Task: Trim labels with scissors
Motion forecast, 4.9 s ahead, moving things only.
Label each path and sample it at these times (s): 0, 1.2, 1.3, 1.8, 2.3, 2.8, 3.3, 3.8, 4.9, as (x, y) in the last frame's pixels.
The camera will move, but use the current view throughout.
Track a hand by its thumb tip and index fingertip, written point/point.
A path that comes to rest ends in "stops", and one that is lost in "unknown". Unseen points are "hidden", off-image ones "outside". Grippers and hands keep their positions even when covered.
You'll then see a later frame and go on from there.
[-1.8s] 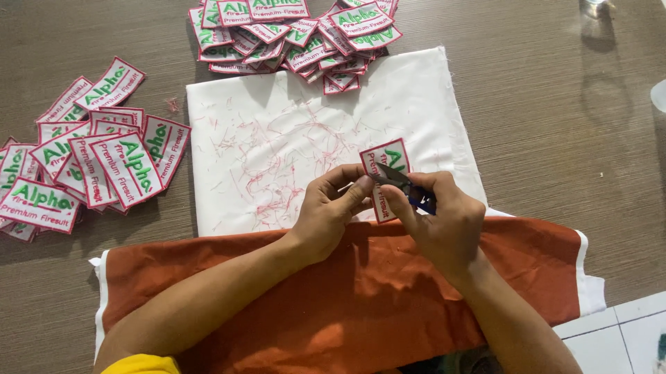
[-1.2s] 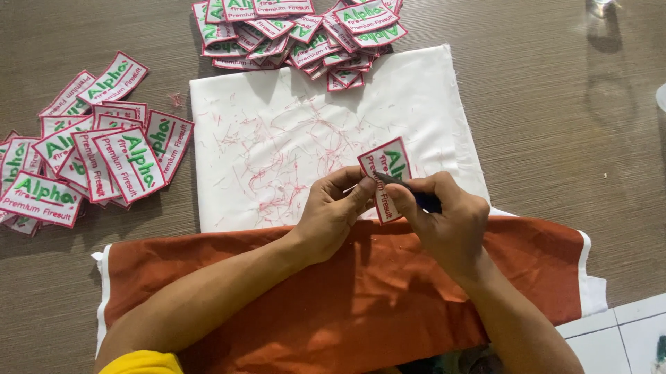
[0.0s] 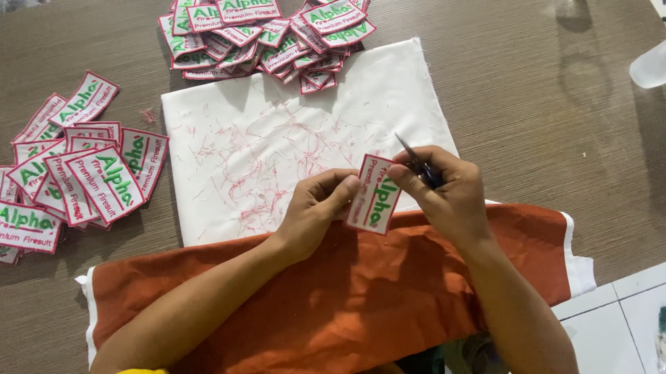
dark blue thread snips: (419, 164) (398, 189) (396, 191) (404, 186) (447, 159) (401, 179) (393, 186) (397, 186) (403, 184)
red-bordered Alpha label: (376, 194) (374, 177) (373, 178) (377, 177) (390, 193) (359, 197) (358, 190) (358, 191) (355, 181)
left hand: (359, 180)/(372, 178) (358, 185)/(365, 172) (355, 186)/(363, 174) (352, 185)/(362, 171) (370, 201)/(380, 188) (356, 186)/(357, 171) (353, 187)/(350, 159) (353, 187)/(348, 153) (355, 183)/(358, 176)
right hand: (391, 171)/(398, 164) (376, 186)/(393, 187) (375, 193)/(396, 187) (380, 181)/(397, 188) (397, 190)/(415, 155) (378, 184)/(401, 173) (370, 188)/(399, 175) (379, 189)/(398, 187) (385, 188)/(399, 176)

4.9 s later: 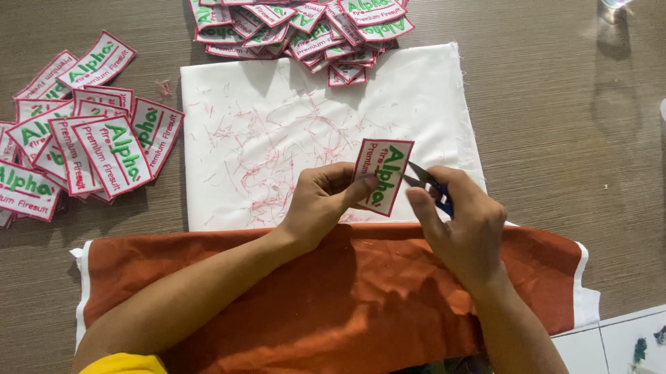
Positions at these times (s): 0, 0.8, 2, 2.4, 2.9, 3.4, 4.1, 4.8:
dark blue thread snips: (431, 186) (417, 188) (424, 192) (418, 194) (440, 184) (450, 183) (429, 189) (402, 190)
red-bordered Alpha label: (380, 177) (378, 179) (380, 180) (383, 184) (386, 180) (405, 157) (383, 169) (227, 121)
left hand: (381, 179)/(383, 172) (381, 184)/(383, 172) (383, 179)/(387, 183) (388, 182)/(392, 185) (389, 182)/(393, 182) (383, 202)/(390, 190) (365, 156)/(378, 150) (203, 111)/(189, 85)
right hand: (413, 187)/(426, 177) (397, 189)/(421, 176) (398, 195)/(421, 186) (393, 196)/(418, 188) (418, 185)/(426, 185) (417, 173)/(412, 179) (394, 181)/(388, 184) (381, 189)/(388, 198)

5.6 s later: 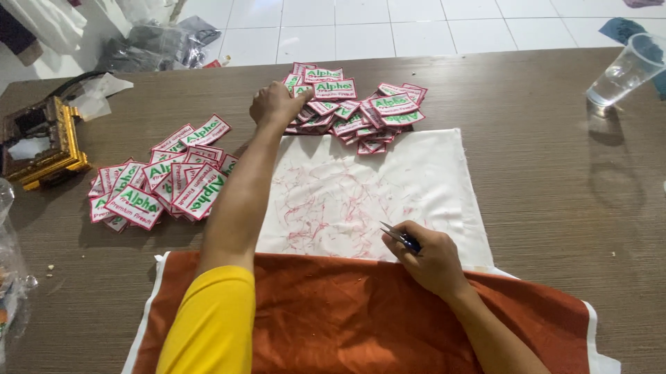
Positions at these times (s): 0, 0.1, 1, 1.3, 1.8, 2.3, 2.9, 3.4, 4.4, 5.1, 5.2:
dark blue thread snips: (402, 238) (401, 240) (397, 241) (425, 229) (453, 212) (433, 222) (412, 244) (408, 238) (426, 231) (410, 232) (410, 232)
red-bordered Alpha label: (305, 92) (307, 92) (315, 107) (353, 159) (373, 224) (365, 219) (367, 228) (372, 242) (397, 240) (391, 229) (388, 227)
left hand: (311, 94)/(296, 106) (309, 103)/(295, 105) (303, 107)/(303, 108) (331, 167)/(333, 154) (377, 228)/(379, 225) (368, 226)/(366, 215) (374, 230)/(377, 216) (376, 224)/(383, 225) (381, 239)/(384, 229) (375, 225)/(380, 215) (376, 224)/(381, 215)
right hand: (388, 238)/(391, 239) (387, 239)/(391, 240) (385, 241)/(386, 243) (400, 223)/(402, 209) (434, 204)/(422, 214) (432, 222)/(431, 223) (394, 246)/(413, 237) (392, 234)/(413, 232) (408, 219)/(416, 225) (393, 229)/(411, 220) (394, 231)/(412, 223)

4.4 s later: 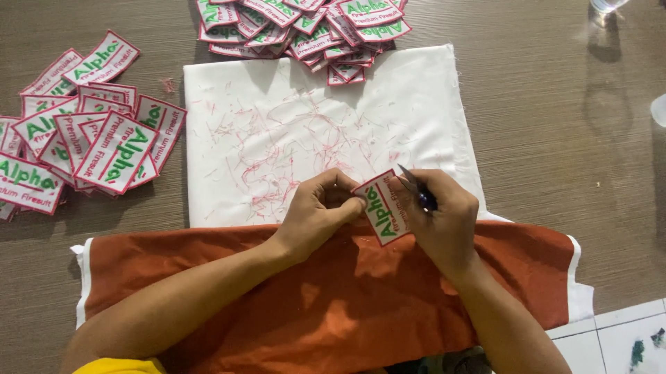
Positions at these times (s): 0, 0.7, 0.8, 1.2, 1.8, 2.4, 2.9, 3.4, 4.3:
dark blue thread snips: (418, 189) (399, 192) (399, 191) (398, 195) (400, 201) (436, 190) (401, 212) (397, 205) (436, 174)
red-bordered Alpha label: (386, 207) (381, 196) (376, 193) (379, 201) (376, 204) (379, 212) (365, 210) (367, 218) (389, 197)
left hand: (364, 201)/(367, 189) (356, 187)/(361, 172) (357, 185)/(362, 172) (360, 191)/(366, 177) (363, 189)/(370, 178) (361, 197)/(369, 185) (359, 190)/(365, 179) (363, 196)/(370, 188) (380, 206)/(382, 188)
right hand: (396, 177)/(405, 181) (379, 191)/(398, 177) (379, 193)/(399, 179) (380, 191)/(397, 188) (380, 195)/(395, 196) (416, 167)/(412, 176) (381, 212)/(398, 208) (382, 202)/(398, 200) (416, 163)/(413, 176)

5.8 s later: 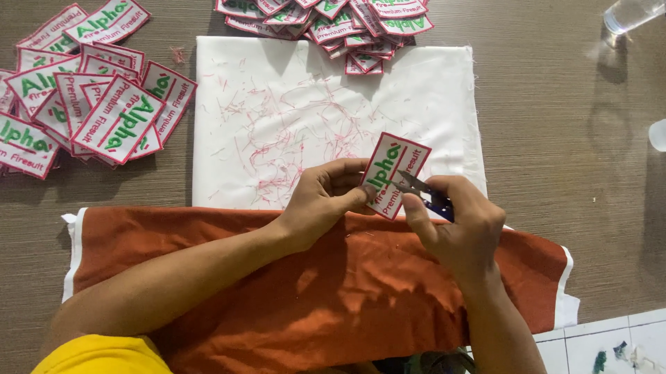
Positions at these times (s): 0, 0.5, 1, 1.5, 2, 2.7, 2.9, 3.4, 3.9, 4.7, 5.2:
dark blue thread snips: (427, 194) (430, 194) (430, 197) (423, 195) (418, 196) (409, 208) (406, 207) (411, 207) (421, 197) (422, 196) (450, 190)
red-bordered Alpha label: (394, 176) (393, 171) (393, 171) (390, 170) (389, 171) (383, 160) (385, 161) (385, 159) (373, 160) (356, 159) (356, 158)
left hand: (379, 191)/(384, 163) (375, 188)/(376, 152) (377, 187)/(380, 157) (375, 183)/(379, 161) (379, 187)/(384, 164) (367, 177)/(369, 163) (367, 178)/(371, 164) (368, 177)/(372, 163) (369, 179)/(363, 170) (367, 188)/(368, 169) (364, 188)/(370, 173)
right hand: (403, 193)/(427, 185) (407, 194)/(430, 189) (409, 189)/(426, 190) (405, 196)/(423, 187) (399, 198)/(415, 188) (391, 206)/(414, 199) (388, 206)/(408, 199) (392, 207)/(414, 199) (400, 192)/(397, 200) (403, 194)/(421, 186) (440, 187)/(434, 192)

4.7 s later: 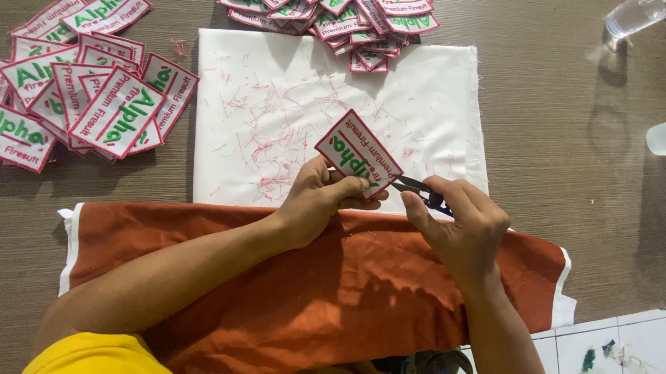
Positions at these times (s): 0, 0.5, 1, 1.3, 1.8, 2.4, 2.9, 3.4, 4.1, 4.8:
dark blue thread snips: (425, 193) (453, 188) (439, 191) (440, 188) (426, 188) (431, 196) (445, 189) (450, 185) (453, 190) (488, 186)
red-bordered Alpha label: (359, 155) (358, 154) (369, 159) (372, 184) (361, 174) (361, 174) (363, 173) (381, 170) (403, 167) (416, 157)
left hand: (369, 184)/(371, 166) (367, 185)/(372, 170) (379, 188)/(381, 172) (381, 204)/(383, 189) (370, 189)/(369, 171) (374, 188)/(370, 169) (375, 189)/(373, 172) (364, 178)/(374, 168) (391, 197)/(348, 120) (330, 130)/(343, 113)
right hand: (405, 192)/(424, 184) (444, 185)/(436, 190) (412, 179)/(407, 187) (425, 175)/(419, 181) (404, 192)/(434, 181) (409, 196)/(430, 189) (434, 187)/(441, 185) (430, 173)/(421, 186) (434, 179)/(423, 190) (468, 174)/(448, 182)

